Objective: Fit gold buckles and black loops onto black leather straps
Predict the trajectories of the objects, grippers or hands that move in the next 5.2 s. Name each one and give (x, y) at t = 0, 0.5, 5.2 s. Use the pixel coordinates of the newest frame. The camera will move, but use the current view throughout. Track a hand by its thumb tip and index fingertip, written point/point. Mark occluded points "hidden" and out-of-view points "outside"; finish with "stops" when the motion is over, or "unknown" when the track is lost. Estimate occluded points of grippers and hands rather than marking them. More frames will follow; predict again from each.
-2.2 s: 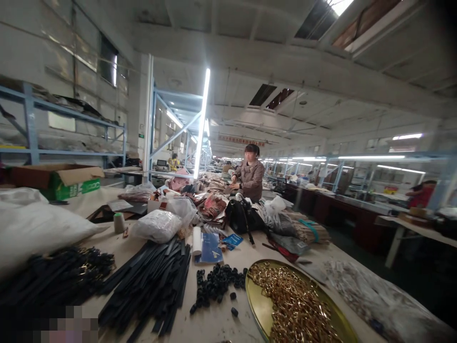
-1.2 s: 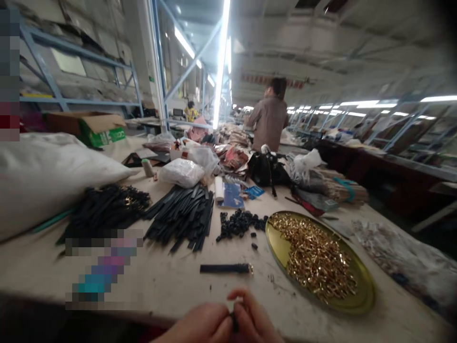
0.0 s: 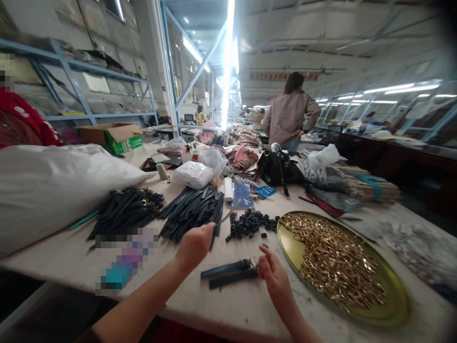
black leather strap: (214, 232) (227, 327) hidden
left hand: (208, 233)/(212, 231) (247, 300)/(251, 298) unknown
right hand: (263, 258)/(259, 249) (260, 264)/(254, 260) (291, 242)/(287, 235)

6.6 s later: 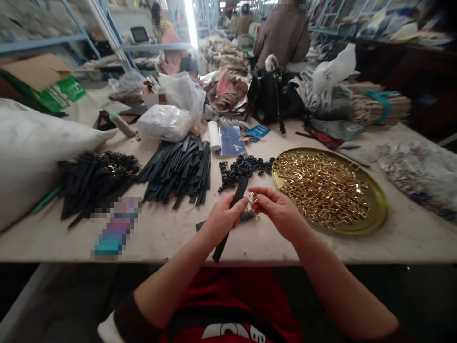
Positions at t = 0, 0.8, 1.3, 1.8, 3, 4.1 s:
black leather strap: (230, 220) (233, 255) (226, 242) (234, 236) (239, 270) (237, 226)
gold buckle: (252, 199) (247, 269) (237, 254) (240, 228) (232, 277) hidden
gold buckle: (251, 201) (215, 209) stops
left hand: (249, 199)/(247, 205) (247, 268)/(245, 263) (235, 250)/(235, 252) (230, 241)/(234, 251) (237, 283)/(233, 292) (238, 229)/(241, 234)
right hand: (257, 196)/(251, 191) (251, 269)/(252, 271) (233, 267)/(232, 239) (242, 227)/(243, 224) (242, 274)/(244, 274) (258, 192)/(259, 193)

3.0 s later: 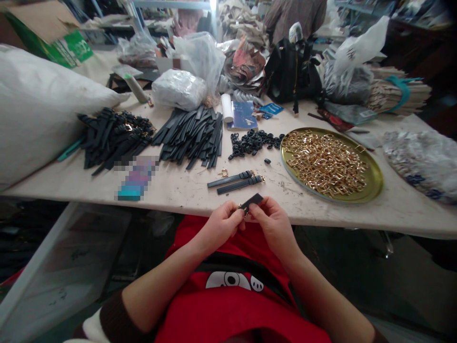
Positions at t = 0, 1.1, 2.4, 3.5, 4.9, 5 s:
black leather strap: (248, 204) (245, 184) (241, 198) (241, 209) stops
small black loop: (267, 161) (266, 154) (246, 193) (252, 209) (247, 207) (245, 206)
left hand: (246, 211)/(242, 219) (247, 181)/(248, 187) (241, 198)/(241, 207) (247, 208)/(241, 207) (243, 207)/(248, 203) (242, 207)/(248, 200)
right hand: (250, 206)/(251, 209) (266, 157)/(266, 158) (251, 187)/(241, 191) (252, 206)/(246, 211) (251, 207)/(250, 208) (250, 205)/(250, 206)

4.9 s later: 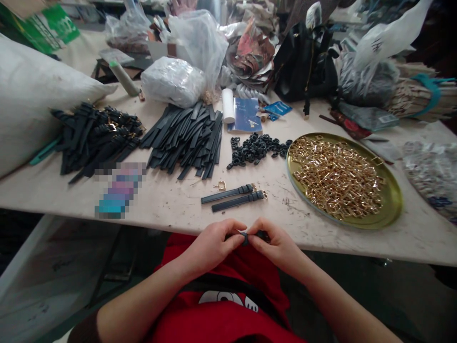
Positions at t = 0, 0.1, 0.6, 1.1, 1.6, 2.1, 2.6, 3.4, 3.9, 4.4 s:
black leather strap: (241, 235) (240, 234) (241, 253) (242, 259) (241, 239) (226, 197) (236, 202) stops
black leather strap: hidden hidden hidden hidden hidden (203, 162) (232, 195) (200, 260) (192, 230) (194, 226)
gold buckle: hidden hidden hidden (262, 259) (256, 236) hidden hidden hidden hidden hidden
small black loop: (246, 237) (244, 235) (245, 255) (248, 265) (246, 242) hidden hidden hidden hidden hidden
left hand: (241, 239)/(248, 232) (240, 238)/(248, 228) (242, 261)/(236, 271) (238, 270)/(232, 282) (244, 247)/(239, 256) (210, 176)/(209, 176) (207, 219)/(207, 219) (203, 217)/(212, 218) (201, 211)/(208, 203) (205, 205)/(211, 199)
right hand: (250, 238)/(250, 239) (250, 235)/(250, 236) (252, 253)/(249, 254) (258, 264)/(252, 257) (252, 240)/(245, 234) (239, 199)/(235, 190) (265, 198)/(252, 194) (211, 282)/(219, 284) (233, 167)/(234, 164) (251, 166)/(250, 167)

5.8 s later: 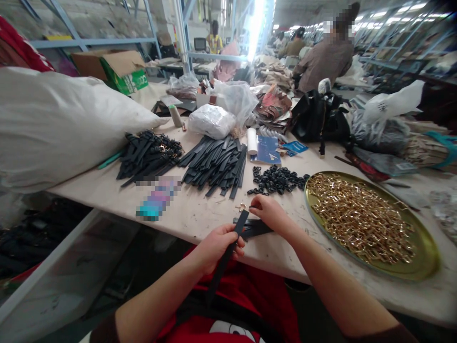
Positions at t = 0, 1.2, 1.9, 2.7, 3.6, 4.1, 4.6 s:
black leather strap: (228, 255) (257, 256) (228, 204) (245, 214) (259, 248) (258, 234) (256, 229)
gold buckle: (242, 207) (242, 207) (238, 206) (255, 222) (267, 239) (253, 237) (249, 232)
small black loop: (251, 210) (274, 244) hidden hidden hidden hidden hidden
left hand: (241, 236)/(244, 234) (254, 266)/(262, 250) (227, 210)/(229, 214) (249, 224)/(249, 227) (256, 256)/(257, 264) (254, 240)/(249, 245) (253, 234)/(250, 242)
right hand: (252, 210)/(253, 210) (259, 253)/(259, 252) (240, 209)/(239, 209) (252, 232)/(248, 216) (272, 245)/(264, 232) (258, 237)/(258, 240) (260, 230)/(259, 237)

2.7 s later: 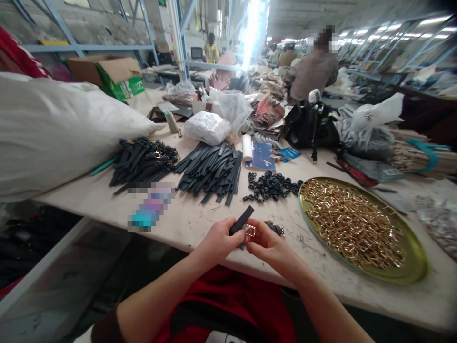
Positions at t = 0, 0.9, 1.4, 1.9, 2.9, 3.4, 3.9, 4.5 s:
black leather strap: (240, 222) (253, 258) (253, 242) (251, 237) (262, 280) (263, 242) (257, 233) (252, 219)
gold buckle: (250, 231) (263, 249) (248, 245) (244, 239) (251, 279) (255, 243) hidden hidden
left hand: (244, 233)/(244, 235) (251, 266)/(252, 274) (249, 248)/(245, 254) (248, 243)/(245, 251) (253, 284)/(251, 293) (257, 251)/(253, 260) (259, 235)/(258, 231) (254, 219)/(250, 231)
right hand: (246, 241)/(243, 224) (266, 254)/(259, 241) (253, 246)/(253, 249) (255, 238)/(254, 246) (257, 277)/(261, 283) (261, 244)/(262, 249) (266, 231)/(262, 239) (275, 204)/(272, 209)

